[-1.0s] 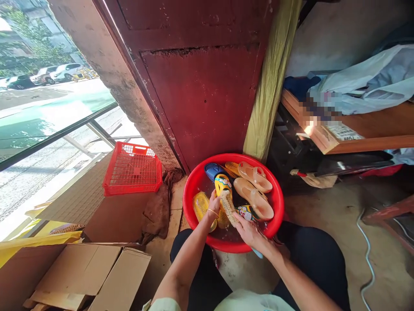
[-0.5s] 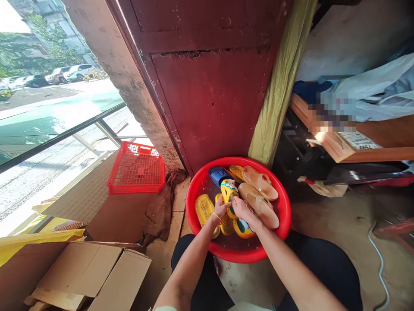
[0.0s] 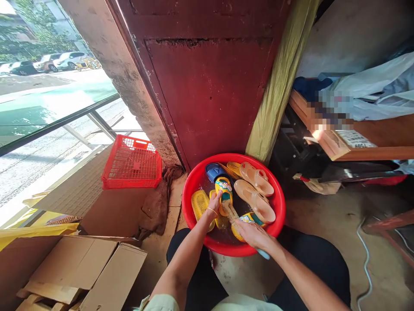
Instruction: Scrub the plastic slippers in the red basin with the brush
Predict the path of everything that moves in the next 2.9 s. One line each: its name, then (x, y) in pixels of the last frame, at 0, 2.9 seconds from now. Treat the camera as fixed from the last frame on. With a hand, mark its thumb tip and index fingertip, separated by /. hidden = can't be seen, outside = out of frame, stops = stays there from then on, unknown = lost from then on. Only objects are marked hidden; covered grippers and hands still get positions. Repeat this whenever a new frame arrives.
scrub brush with light blue handle: (232, 214) (252, 193)
yellow cartoon child's slipper: (224, 193) (231, 205)
left hand: (223, 191)/(223, 194) (233, 207)/(231, 202)
right hand: (239, 228)/(232, 221) (253, 207)/(251, 198)

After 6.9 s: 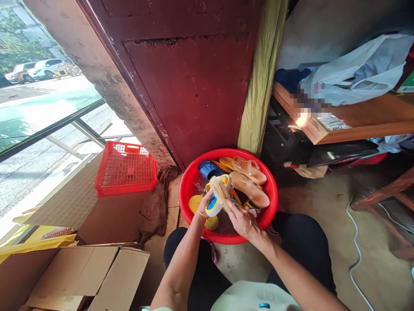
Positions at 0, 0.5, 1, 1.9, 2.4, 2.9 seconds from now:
scrub brush with light blue handle: (221, 193) (206, 200) (235, 175) (245, 181) (251, 169) (230, 164)
yellow cartoon child's slipper: (216, 196) (213, 197) (211, 198) (213, 208) (206, 188) (198, 189)
beige plastic slipper: (250, 189) (250, 189) (250, 189) (250, 189) (234, 179) (209, 187)
right hand: (231, 214)/(225, 200) (218, 222)/(211, 207) (238, 192)/(241, 177) (247, 200)/(249, 187) (246, 185)/(251, 180) (221, 184)/(222, 179)

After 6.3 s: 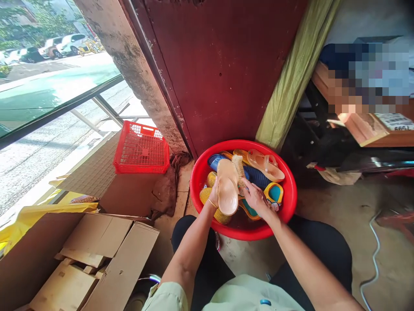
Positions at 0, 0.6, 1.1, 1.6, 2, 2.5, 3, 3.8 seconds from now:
scrub brush with light blue handle: (239, 172) (247, 165) (255, 169) (239, 197) (235, 206) (250, 180) (253, 186) (239, 165)
beige plastic slipper: (227, 186) hidden hidden (223, 182) (207, 177) (207, 184) (211, 186) (225, 198)
right hand: (246, 190)/(241, 180) (254, 184)/(251, 173) (257, 189)/(255, 178) (246, 210)/(239, 199) (248, 221)/(240, 210) (247, 201)/(254, 184) (252, 202)/(256, 188) (243, 181)/(245, 174)

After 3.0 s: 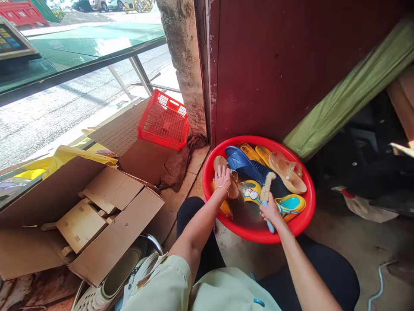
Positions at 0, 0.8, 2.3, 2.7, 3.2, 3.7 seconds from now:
scrub brush with light blue handle: (267, 190) (258, 164) (269, 173) (265, 185) (261, 173) (252, 202)
beige plastic slipper: (226, 176) (236, 193) (222, 173) stops
dark blue slide slipper: (242, 163) (242, 163) (250, 182) (250, 182) (252, 181) (252, 177)
left hand: (228, 178)/(229, 170) (237, 191)/(232, 178) (243, 185)/(241, 175) (242, 186)/(243, 175) (241, 187)/(241, 174) (242, 184)/(240, 171)
right hand: (261, 205)/(269, 192) (258, 181)/(262, 175) (266, 194)/(269, 180) (280, 209)/(271, 194) (276, 194)/(267, 182) (259, 221)/(255, 205)

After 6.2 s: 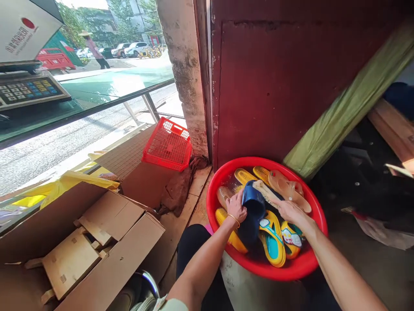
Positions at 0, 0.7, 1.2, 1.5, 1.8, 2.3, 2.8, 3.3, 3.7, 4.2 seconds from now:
scrub brush with light blue handle: (266, 193) (260, 196) (247, 205) (262, 190) (266, 191) (274, 180) (270, 182) (287, 198) (316, 186) (275, 196)
dark blue slide slipper: (252, 210) (254, 231) (248, 232) (253, 238) (249, 222) (250, 219) (299, 246) outside stops
dark blue slide slipper: (276, 204) (276, 204) (276, 204) (276, 204) (276, 204) (270, 193) (293, 225) (314, 236) (365, 246) (302, 244)
yellow cartoon child's slipper: (272, 238) (272, 238) (272, 238) (272, 238) (271, 227) (273, 235) stops
left hand: (244, 210)/(244, 190) (242, 213)/(243, 193) (240, 219)/(242, 204) (240, 217)/(240, 207) (244, 215)/(241, 204) (240, 218)/(239, 204) (245, 215)/(243, 198) (277, 219)/(270, 216) (302, 207)/(292, 209) (278, 216)/(276, 218)
right hand: (286, 210)/(275, 203) (260, 219)/(262, 201) (256, 228)/(249, 210) (268, 217)/(267, 198) (275, 209)/(275, 191) (282, 199)/(283, 183) (284, 208)/(280, 188) (290, 226)/(286, 207) (307, 211)/(314, 193) (290, 221)/(285, 200)

